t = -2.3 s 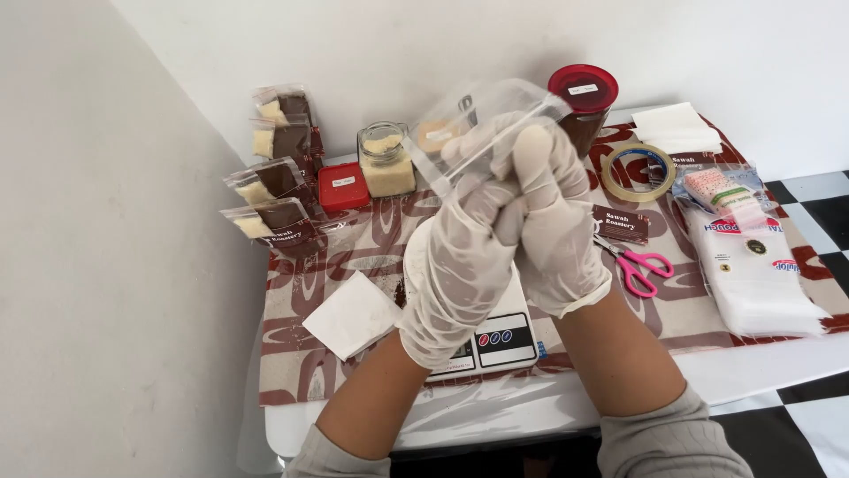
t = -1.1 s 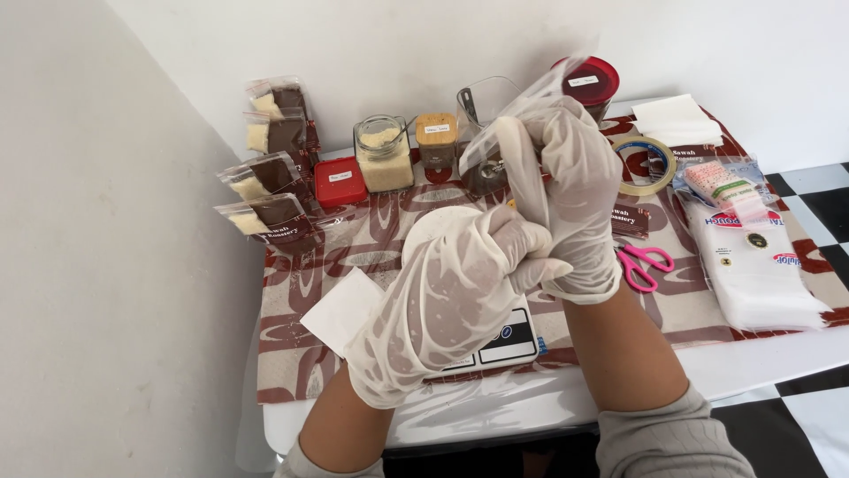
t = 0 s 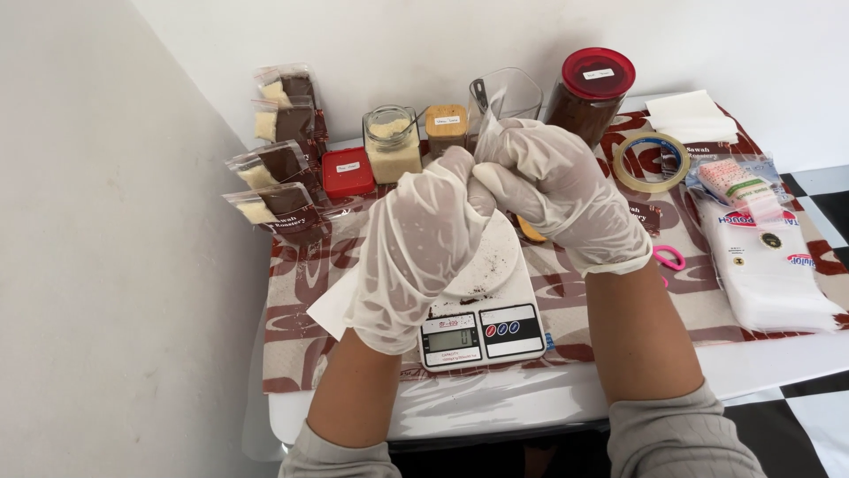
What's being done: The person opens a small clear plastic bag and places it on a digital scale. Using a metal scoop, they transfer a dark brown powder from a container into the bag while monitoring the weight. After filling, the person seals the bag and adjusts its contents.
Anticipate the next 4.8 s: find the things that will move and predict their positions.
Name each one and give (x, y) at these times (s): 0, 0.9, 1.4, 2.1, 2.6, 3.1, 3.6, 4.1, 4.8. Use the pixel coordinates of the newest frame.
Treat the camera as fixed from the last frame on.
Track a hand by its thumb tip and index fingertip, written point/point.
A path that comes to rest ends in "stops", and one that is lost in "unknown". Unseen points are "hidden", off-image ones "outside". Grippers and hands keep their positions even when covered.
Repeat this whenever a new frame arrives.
small clear plastic bag: (488, 133) (502, 132) (485, 154) (527, 94) (479, 158) (480, 105) (487, 92) (475, 119) (504, 178)
left hand: (487, 182)/(467, 191) (506, 165)/(507, 186) (503, 170)/(499, 181) (482, 164)/(481, 164) (495, 190)/(483, 182) (473, 167)/(463, 175) (473, 152)/(458, 156) (484, 162)/(464, 183) (512, 174)/(500, 98)
right hand: (477, 171)/(487, 191) (495, 162)/(492, 183) (493, 151)/(494, 175) (491, 166)/(488, 168) (460, 175)/(459, 190) (485, 165)/(501, 165) (466, 141)/(472, 136) (489, 127)/(492, 72) (511, 173)/(481, 141)

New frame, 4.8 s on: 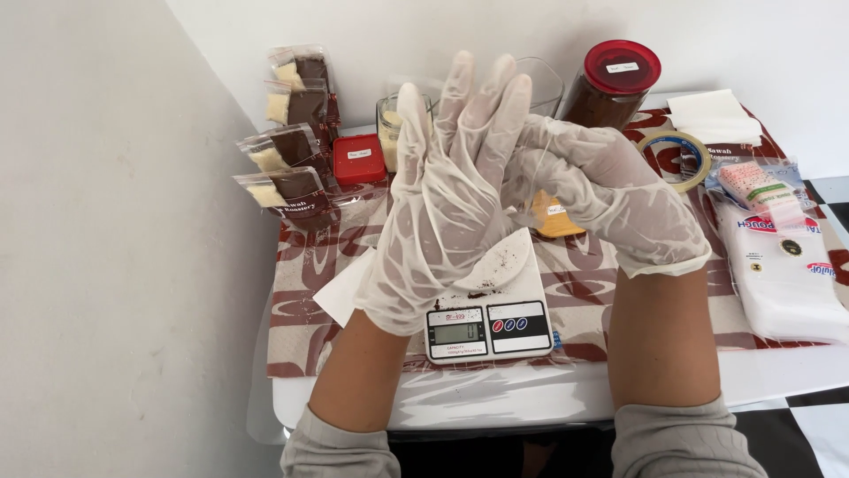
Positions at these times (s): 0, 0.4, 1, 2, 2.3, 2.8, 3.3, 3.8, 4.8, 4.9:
small clear plastic bag: (520, 166) (530, 170) (535, 171) (535, 176) (490, 137) (498, 147) (513, 173) (527, 186) (546, 171) (546, 151)
left hand: (528, 163)/(520, 82) (528, 149)/(536, 117) (526, 169)/(524, 118) (525, 161)/(525, 133) (528, 144)/(485, 101) (545, 180)/(467, 66) (531, 239)/(499, 116) (530, 205)/(541, 145) (544, 231)/(566, 140) (546, 218)/(564, 151)
right hand: (529, 160)/(498, 126) (527, 168)/(525, 159) (516, 186)/(501, 164) (523, 176)/(496, 127) (567, 153)/(568, 114) (511, 147)/(489, 149) (538, 177)/(509, 177) (559, 130)/(554, 159) (545, 127)/(606, 147) (547, 112)/(591, 133)

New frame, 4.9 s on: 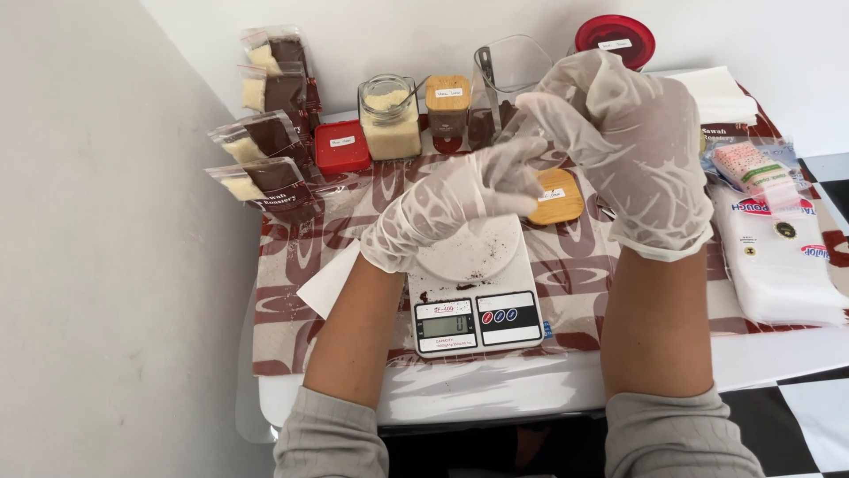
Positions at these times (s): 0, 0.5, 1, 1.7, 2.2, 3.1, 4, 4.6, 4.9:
small clear plastic bag: (531, 139) (431, 61) (393, 59) (414, 42) (446, 44) (470, 52) (358, 74) (352, 83) (344, 79)
left hand: (531, 209)/(550, 138) (421, 86)/(470, 77) (406, 75)/(446, 62) (513, 123)/(463, 48) (460, 108)/(458, 85) (485, 109)/(462, 106) (467, 108)/(465, 70) (369, 94)/(381, 58) (411, 100)/(400, 47)
right hand: (530, 98)/(577, 120) (465, 170)/(453, 95) (449, 131)/(438, 82) (493, 122)/(507, 87) (524, 75)/(533, 57) (516, 92)/(520, 82) (472, 121)/(469, 108) (454, 128)/(479, 71) (466, 111)/(504, 110)

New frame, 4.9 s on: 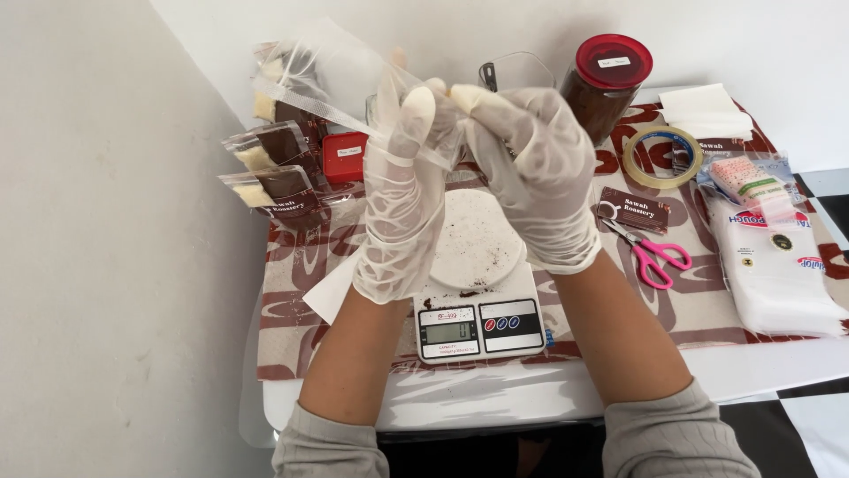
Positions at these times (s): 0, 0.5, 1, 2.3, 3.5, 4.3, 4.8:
small clear plastic bag: (356, 90) (360, 89) (499, 141) (450, 170) (446, 194) (438, 199) (446, 203)
long-handled metal scoop: (490, 80) (490, 80) (490, 80) (490, 80) (487, 112) (545, 49) (554, 62)
left hand: (419, 110)/(408, 61) (459, 107)/(421, 70) (538, 180)/(502, 97) (464, 199)/(427, 121) (462, 199)/(429, 163) (448, 217)/(422, 157) (467, 227)/(429, 162)
right hand: (472, 122)/(509, 121) (504, 93)/(501, 89) (521, 149)/(542, 41) (531, 59)/(539, 64) (508, 80)/(523, 95) (595, 25)/(595, 23) (608, 33)/(591, 37)

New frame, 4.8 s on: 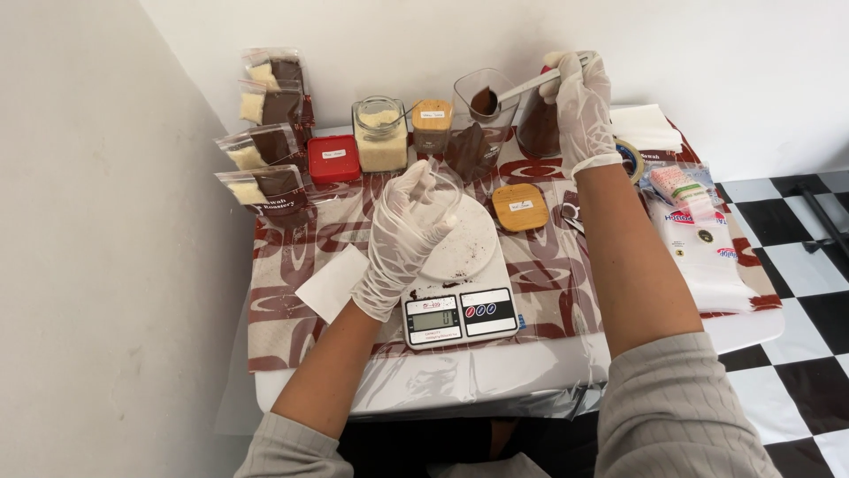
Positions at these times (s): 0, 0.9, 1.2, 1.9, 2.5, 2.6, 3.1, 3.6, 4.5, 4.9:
long-handled metal scoop: (533, 82) (529, 79) (530, 83) (513, 138) (464, 149) (461, 154) (456, 163) (433, 187) (399, 196) (419, 197)
left hand: (453, 220)/(418, 163) (467, 225)/(426, 171) (467, 226)/(425, 173) (465, 211)/(411, 166) (466, 214)/(415, 161) (466, 215)/(414, 161) (468, 208)/(417, 159) (458, 204)/(414, 154) (458, 195)/(408, 145) (465, 207)/(427, 157)
right hand: (568, 57)/(554, 60) (549, 62)/(541, 66) (563, 65)/(551, 67) (560, 113)/(538, 116) (517, 116)/(495, 129) (511, 114)/(493, 126) (512, 120)/(492, 132) (482, 171)/(471, 169) (474, 186)/(463, 186) (497, 181)/(487, 182)

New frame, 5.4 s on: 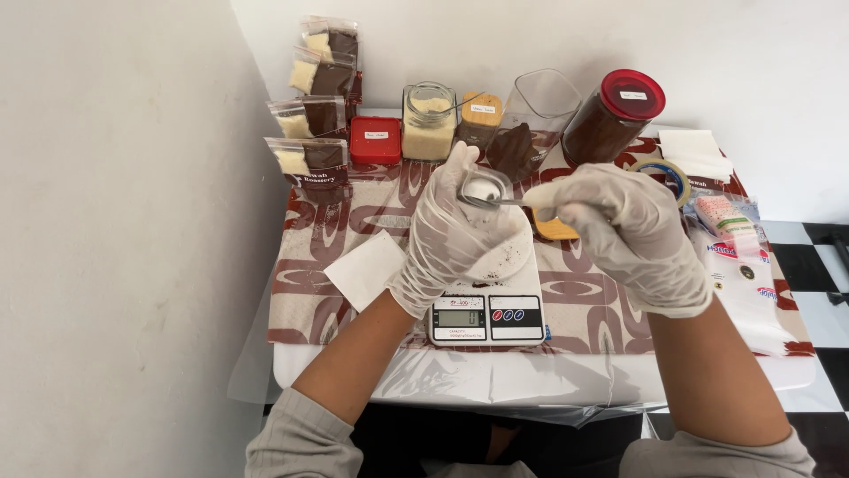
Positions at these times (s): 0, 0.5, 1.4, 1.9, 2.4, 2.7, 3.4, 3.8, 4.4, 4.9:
small clear plastic bag: (484, 210) (485, 214) (479, 207) (470, 198) (478, 201) stops
long-handled metal scoop: (528, 202) (543, 192) (565, 172) (607, 77) (526, 116) (534, 115) (584, 101) (600, 105) (591, 106) (612, 135)
left hand: (518, 220)/(462, 146) (502, 215)/(480, 153) (499, 216)/(461, 148) (494, 207)/(452, 145) (501, 220)/(458, 154) (504, 230)/(465, 159) (503, 228)/(468, 160) (499, 219)/(465, 160) stops
right hand: (566, 200)/(551, 199) (620, 154)/(580, 179) (665, 163)/(630, 161) (677, 73)/(641, 67) (545, 96)/(532, 106) (546, 92)/(541, 108) (597, 100)/(585, 102) (641, 103)/(624, 101) (640, 103)/(620, 96) (711, 121)/(679, 123)

